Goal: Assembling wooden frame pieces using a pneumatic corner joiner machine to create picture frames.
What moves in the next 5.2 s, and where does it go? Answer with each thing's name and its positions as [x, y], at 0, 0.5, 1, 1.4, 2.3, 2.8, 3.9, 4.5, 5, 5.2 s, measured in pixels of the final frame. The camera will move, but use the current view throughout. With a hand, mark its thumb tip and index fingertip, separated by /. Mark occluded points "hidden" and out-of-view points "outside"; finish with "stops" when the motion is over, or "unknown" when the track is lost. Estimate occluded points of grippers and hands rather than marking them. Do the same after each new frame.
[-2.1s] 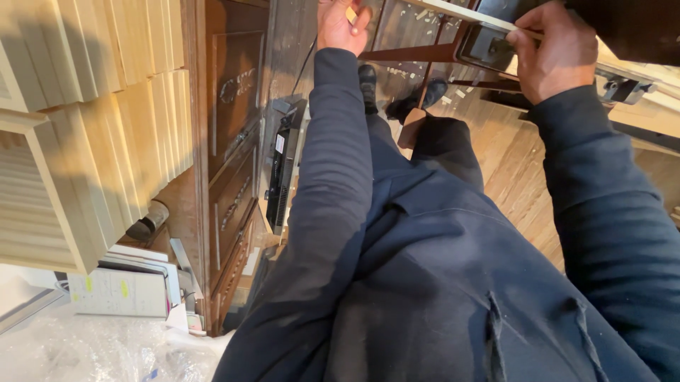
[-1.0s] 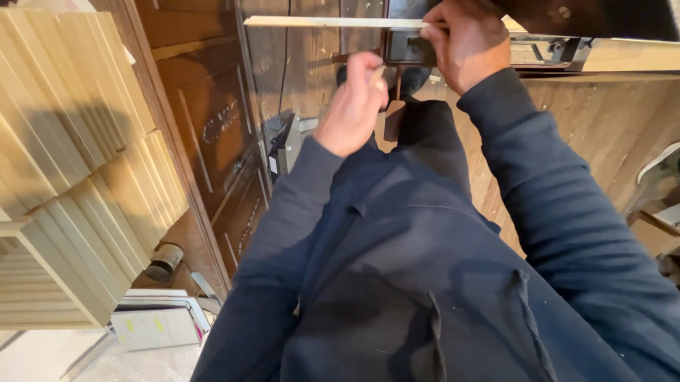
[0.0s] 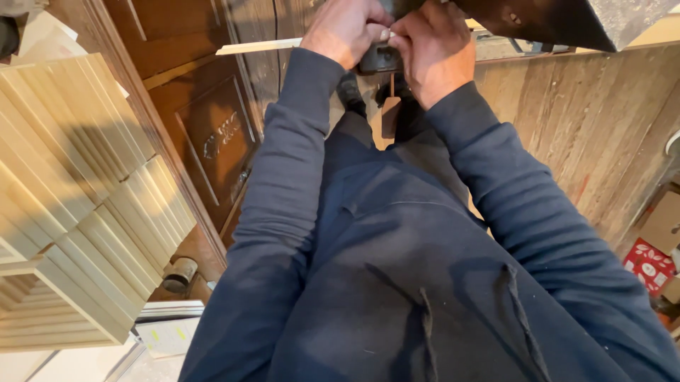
long thin wooden molding strip: [297, 42] [344, 47] [353, 40] [351, 41] [351, 41] [346, 43] [348, 43] [345, 46] [345, 45] [345, 53]
left hand: [388, 24]/[387, 15] [388, 37]/[388, 26] [389, 37]/[393, 21] [391, 39]/[395, 27] [388, 36]/[395, 25] [392, 36]/[400, 23] [391, 38]/[397, 26] [390, 40]/[396, 27] [390, 40]/[396, 27] [389, 43]/[393, 32]
right hand: [399, 40]/[404, 34] [453, 137]/[456, 127] outside [624, 7]/outside [579, 26]/[591, 11] [590, 19]/[593, 11] [568, 19]/[564, 9] [517, 37]/[521, 24] [510, 41]/[508, 28] [514, 45]/[507, 25]

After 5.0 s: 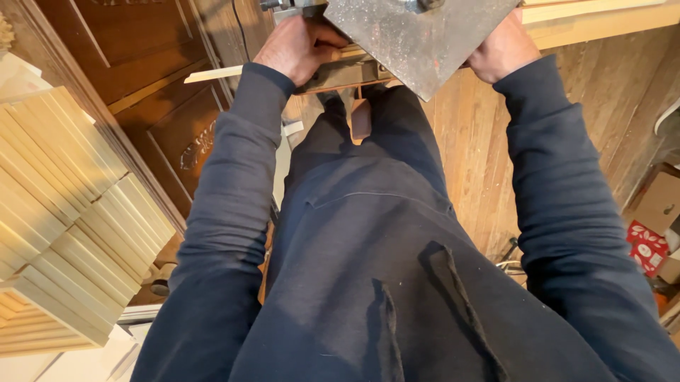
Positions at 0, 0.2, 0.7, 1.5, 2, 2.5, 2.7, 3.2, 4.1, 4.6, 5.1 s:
right hand: [457, 43]/[454, 30] [461, 47]/[452, 28] [463, 44]/[451, 34] [447, 52]/[439, 35] [425, 48]/[432, 19] [433, 61]/[437, 39] [435, 57]/[435, 43] [453, 48]/[445, 29] [441, 45]/[443, 26] [441, 44]/[448, 37] [441, 47]/[447, 37]

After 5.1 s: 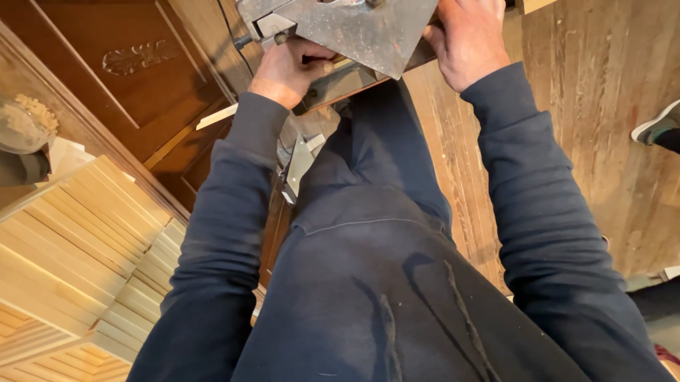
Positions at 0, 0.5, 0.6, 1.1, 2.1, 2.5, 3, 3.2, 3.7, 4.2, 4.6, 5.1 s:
left hand: [328, 68]/[328, 54] [331, 68]/[331, 57] [332, 68]/[331, 57] [327, 67]/[328, 52] [325, 66]/[327, 54] [326, 64]/[325, 50] [322, 72]/[317, 54] [322, 71]/[316, 51] [324, 69]/[321, 55] [317, 74]/[315, 56] stops
right hand: [433, 36]/[437, 25] [436, 32]/[439, 28] [434, 32]/[439, 27] [436, 36]/[430, 22] [433, 35]/[424, 15] [438, 35]/[426, 20] [429, 38]/[424, 20] [428, 39]/[424, 20] [420, 36]/[419, 15] [424, 39]/[422, 20] [423, 41]/[424, 18] [429, 43]/[430, 24]

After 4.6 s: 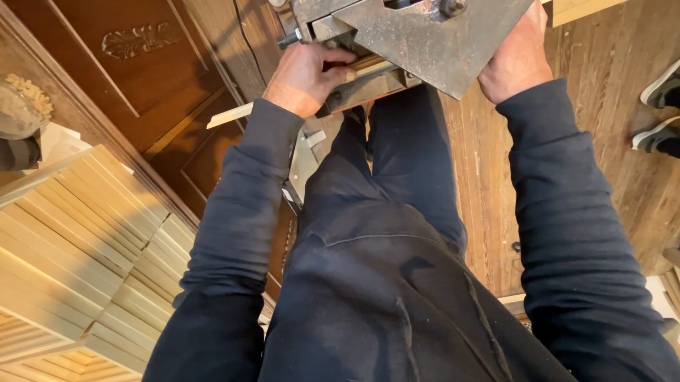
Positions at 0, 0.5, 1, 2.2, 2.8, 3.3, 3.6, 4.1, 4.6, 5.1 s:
long thin wooden molding strip: [302, 91] [301, 95] [308, 89] [304, 102] [299, 105] [302, 109] [301, 107] [289, 113] [300, 99] [280, 109]
left hand: [350, 74]/[348, 55] [349, 73]/[346, 57] [352, 68]/[350, 52] [347, 85]/[348, 72] [347, 90]/[348, 75] [348, 91]/[346, 78] [346, 90]/[346, 79] [348, 85]/[349, 78] [249, 126]/[241, 120] [223, 130]/[212, 118]
right hand: [465, 45]/[469, 21] [470, 47]/[473, 28] [483, 46]/[479, 36] [445, 95]/[451, 91] [382, 97]/[388, 74] [389, 103]/[386, 77] [378, 114]/[383, 79] [359, 129]/[350, 92] [357, 125]/[351, 90] [356, 129]/[346, 92]

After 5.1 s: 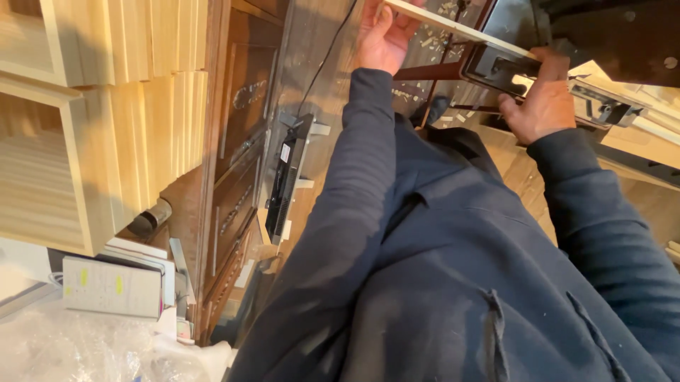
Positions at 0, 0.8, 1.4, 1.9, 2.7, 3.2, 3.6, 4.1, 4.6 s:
long thin wooden molding strip: [467, 32] [465, 37] [461, 36] [469, 33] [471, 34] [490, 39] [492, 43] [499, 43] [507, 47]
left hand: [384, 12]/outside [380, 13]/outside [379, 13]/[383, 1] [378, 12]/outside [526, 52]/[521, 46] [533, 53]/[532, 44] [530, 57]/[532, 46] [522, 53]/[518, 44] [502, 49]/[480, 50]
right hand: [504, 96]/[537, 57] [501, 103]/[531, 60] [500, 103]/[531, 59] [505, 100]/[536, 55] [513, 94]/[547, 47] [507, 93]/[547, 49] [508, 98]/[549, 51] [513, 102]/[552, 53] [515, 101]/[555, 54]

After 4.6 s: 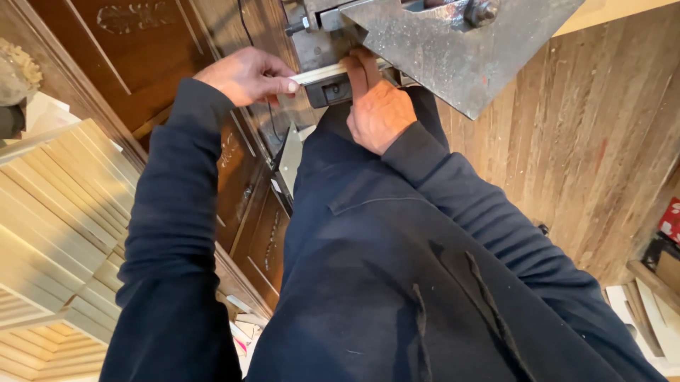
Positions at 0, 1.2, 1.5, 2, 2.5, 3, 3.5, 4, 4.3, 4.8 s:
long thin wooden molding strip: [306, 77] [307, 79] [312, 75] [313, 69] [317, 67] stops
left hand: [297, 86]/[295, 85] [291, 87]/[291, 87] [293, 82]/[290, 85] [295, 75]/[294, 79] [296, 74]/[294, 77] [299, 79]/[292, 81] [300, 77]/[291, 83] stops
right hand: [352, 113]/[351, 58] [350, 102]/[350, 56] [340, 109]/[347, 54] [337, 100]/[351, 47] stops

